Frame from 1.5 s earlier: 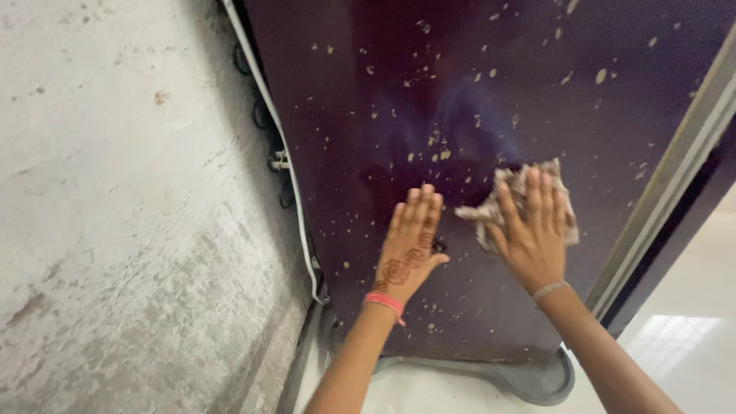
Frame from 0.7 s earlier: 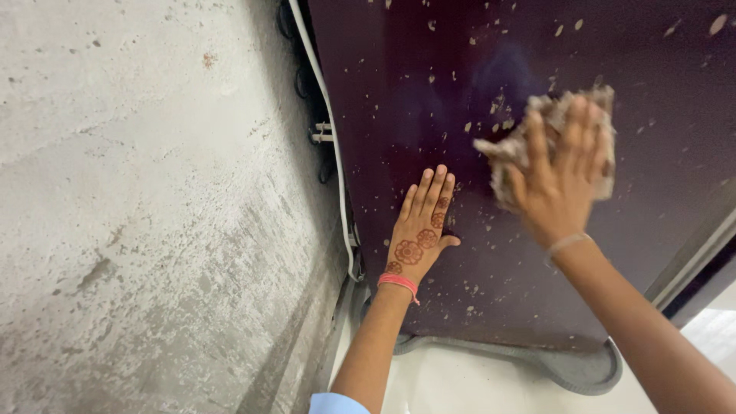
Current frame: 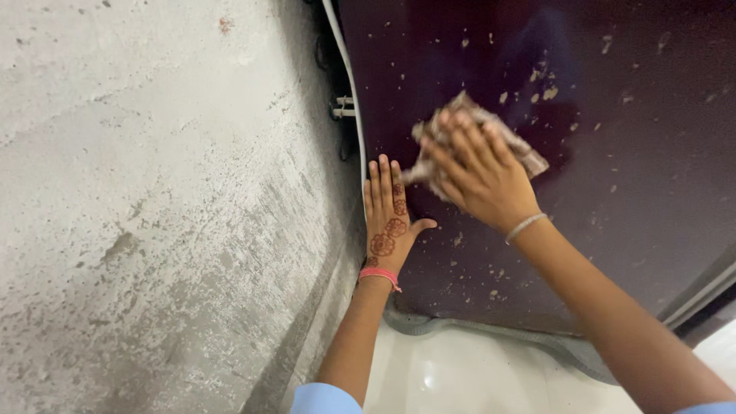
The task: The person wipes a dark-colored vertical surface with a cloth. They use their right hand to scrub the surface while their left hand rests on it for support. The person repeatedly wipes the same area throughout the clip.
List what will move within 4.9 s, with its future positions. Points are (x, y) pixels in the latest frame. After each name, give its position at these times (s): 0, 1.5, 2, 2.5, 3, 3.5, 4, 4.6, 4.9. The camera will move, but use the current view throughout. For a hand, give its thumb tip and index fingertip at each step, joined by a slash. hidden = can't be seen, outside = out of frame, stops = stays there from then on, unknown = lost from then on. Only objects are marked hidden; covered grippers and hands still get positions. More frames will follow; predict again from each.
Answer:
brown and white cloth: (471, 147) (626, 125) (622, 120) outside outside (629, 76) (580, 92) (531, 108) (470, 142)
left hand: (441, 223)/(390, 162) (571, 190)/(579, 106) (548, 207)/(546, 125) (531, 200)/(531, 119) (507, 201)/(533, 123) (493, 201)/(523, 132) (428, 219)/(399, 139) (437, 227)/(407, 152) (433, 217)/(407, 149)
right hand: (437, 180)/(426, 135) (573, 165)/(572, 111) (561, 141)/(595, 86) (691, 41)/outside (678, 85)/outside (571, 109)/(578, 45) (524, 137)/(509, 82) (478, 150)/(467, 100) (458, 182)/(416, 149)

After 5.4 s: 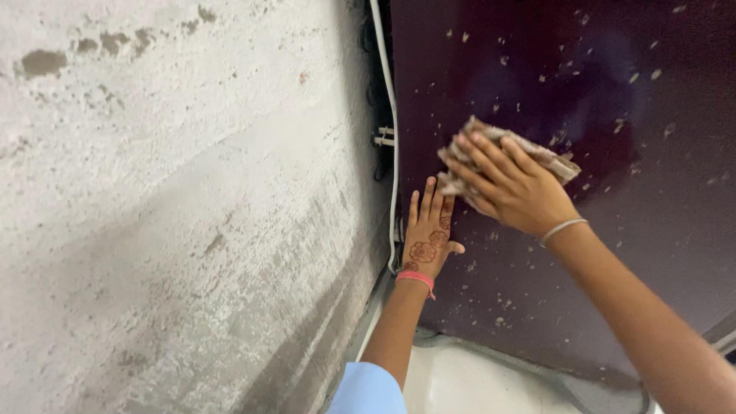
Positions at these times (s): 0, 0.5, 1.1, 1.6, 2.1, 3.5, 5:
brown and white cloth: (501, 161) (451, 166) (462, 210) (438, 283) (441, 317) (625, 228) (662, 306)
left hand: (464, 252)/(450, 183) (445, 261)/(436, 217) (429, 301)/(418, 266) (420, 338)/(409, 304) (420, 360)/(418, 324) (560, 271)/(565, 199) (520, 311)/(579, 308)
right hand: (468, 200)/(448, 157) (425, 195)/(409, 156) (434, 233)/(425, 200) (429, 307)/(410, 285) (440, 333)/(417, 317) (574, 241)/(599, 205) (632, 296)/(687, 290)

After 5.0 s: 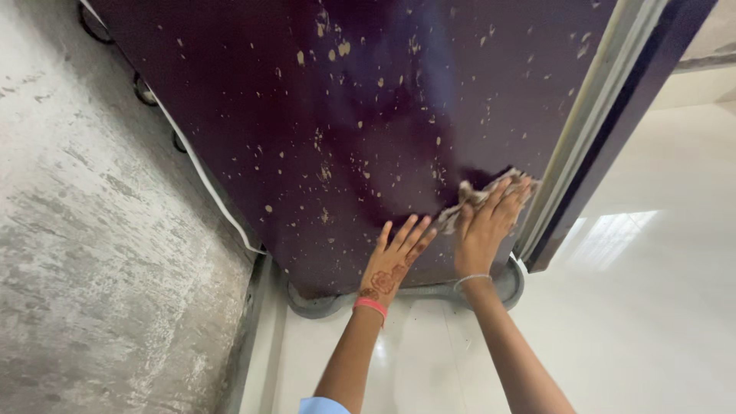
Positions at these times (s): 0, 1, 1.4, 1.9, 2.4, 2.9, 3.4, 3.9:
brown and white cloth: (492, 199) (472, 250) (476, 263) (470, 274) (402, 218) (420, 195) (460, 197) (326, 197)
left hand: (385, 254)/(434, 229) (391, 277)/(433, 255) (394, 296)/(424, 275) (384, 295)/(414, 274) (361, 273)/(372, 244) (314, 267)/(347, 234) (317, 274)/(347, 236) (308, 280)/(302, 234)
right hand: (466, 198)/(508, 174) (465, 244)/(497, 230) (477, 259)/(510, 253) (477, 268)/(490, 259) (398, 217)/(406, 213) (411, 193)/(417, 190) (452, 198)/(464, 182) (322, 213)/(310, 198)

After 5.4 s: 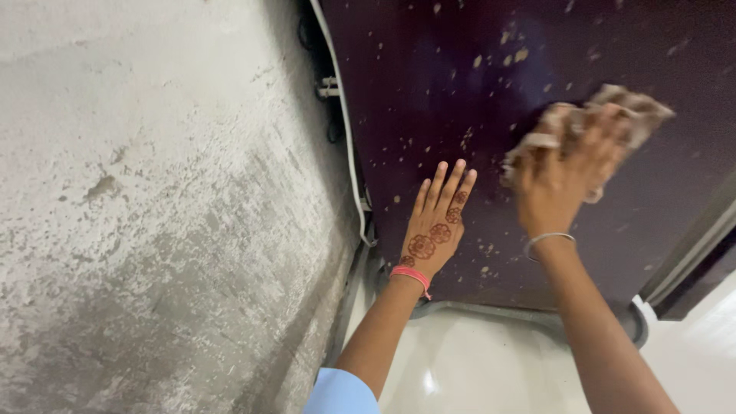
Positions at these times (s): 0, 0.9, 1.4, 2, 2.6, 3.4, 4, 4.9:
brown and white cloth: (581, 138) (459, 192) (652, 197) (447, 209) (472, 256) (476, 285) (569, 295) (600, 271)
left hand: (450, 215)/(472, 171) (440, 266)/(438, 217) (500, 269)/(513, 221) (427, 299)/(401, 260) (407, 315)/(380, 284) (428, 334)/(434, 294) (469, 326)/(478, 296) (496, 312)/(509, 284)
right hand: (526, 150)/(566, 109) (438, 232)/(426, 200) (605, 205)/(651, 180) (423, 240)/(413, 213) (455, 282)/(439, 260) (482, 306)/(452, 290) (567, 278)/(617, 288) (594, 264)/(624, 264)

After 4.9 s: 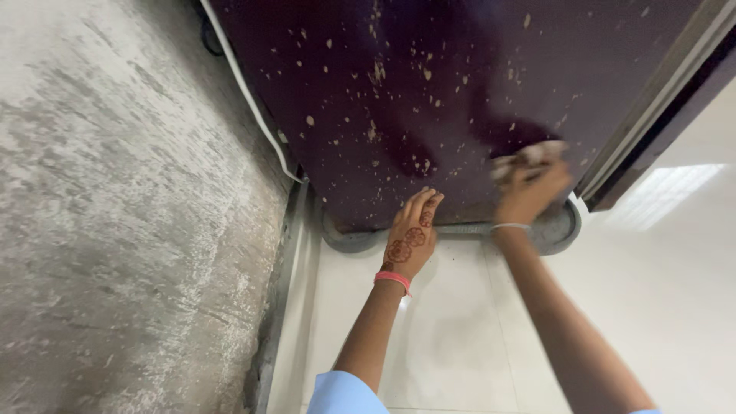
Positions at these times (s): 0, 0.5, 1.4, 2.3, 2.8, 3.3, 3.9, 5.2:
brown and white cloth: (529, 163) (543, 140) (592, 78) (494, 38) (540, 68) (443, 55) (380, 188) (509, 211)
left hand: (430, 225)/(440, 194) (407, 221)/(416, 185) (373, 174)/(382, 117) (382, 183)/(380, 119) (379, 177)/(391, 124) (364, 188)/(351, 133) (341, 244)/(303, 222) (405, 259)/(420, 231)
right hand: (523, 157)/(552, 151) (558, 136)/(578, 118) (559, 69)/(642, 47) (448, 74)/(486, 24) (493, 90)/(538, 37) (399, 99)/(424, 44) (395, 217)/(363, 202) (512, 235)/(481, 221)

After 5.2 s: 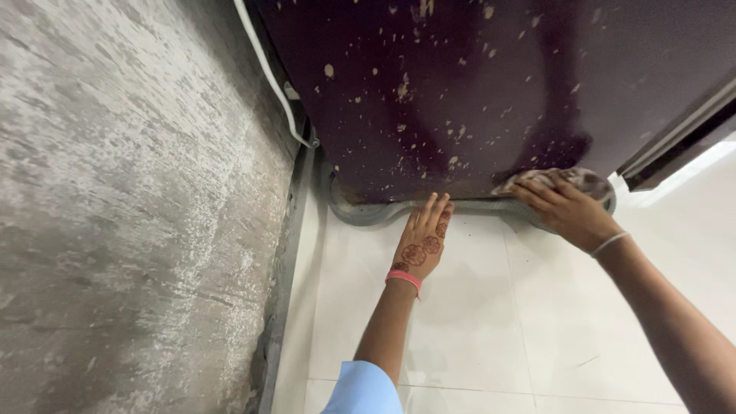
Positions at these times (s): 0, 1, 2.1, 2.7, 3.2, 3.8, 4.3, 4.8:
brown and white cloth: (554, 186) (547, 99) outside outside outside outside (297, 20) (361, 164)
left hand: (430, 233)/(449, 202) (419, 189)/(445, 147) (466, 87)/outside (433, 59)/outside (409, 38)/outside (407, 43)/outside (322, 110)/(251, 70) (339, 214)/(323, 168)
right hand: (555, 213)/(519, 195) (528, 135)/(529, 90) (554, 46)/outside outside outside outside (295, 85)/(225, 24) (367, 184)/(330, 170)

